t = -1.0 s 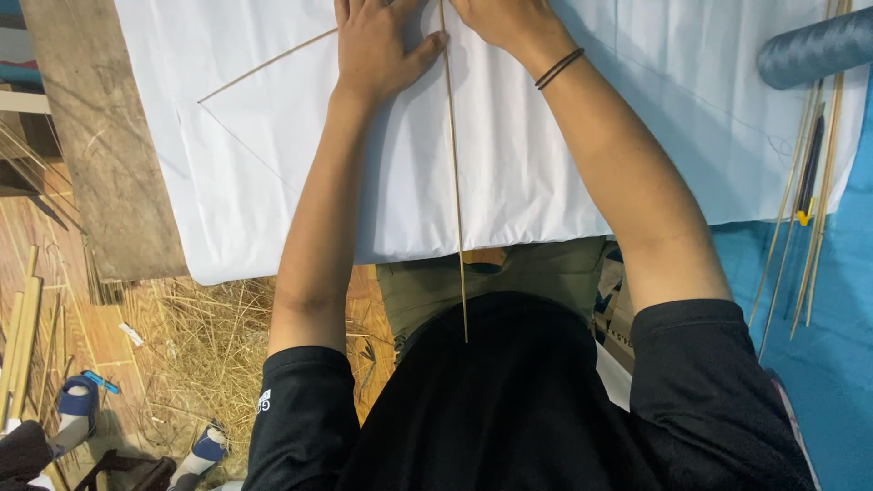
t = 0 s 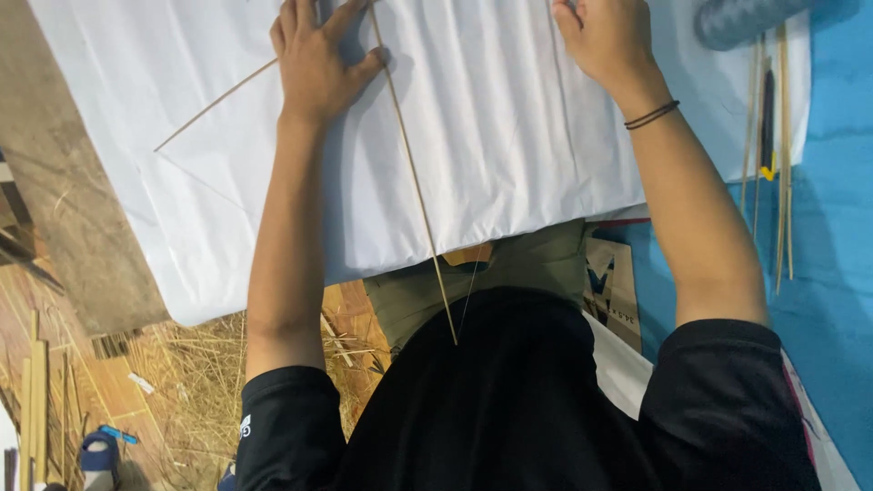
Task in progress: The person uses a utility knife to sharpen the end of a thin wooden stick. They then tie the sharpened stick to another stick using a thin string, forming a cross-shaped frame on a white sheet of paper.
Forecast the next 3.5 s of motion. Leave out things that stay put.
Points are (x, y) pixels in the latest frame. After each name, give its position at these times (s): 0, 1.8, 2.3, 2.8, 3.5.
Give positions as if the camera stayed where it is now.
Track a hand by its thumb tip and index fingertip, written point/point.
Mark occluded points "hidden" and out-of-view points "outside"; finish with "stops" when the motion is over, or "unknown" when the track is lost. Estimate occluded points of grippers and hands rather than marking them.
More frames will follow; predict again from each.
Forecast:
thin string: (480, 252) (521, 212) (550, 173) stops
left hand: (381, 51)/outside (386, 25)/outside unknown
right hand: (558, 4)/(583, 18) (629, 36)/(629, 44) (629, 38)/(631, 45) stops

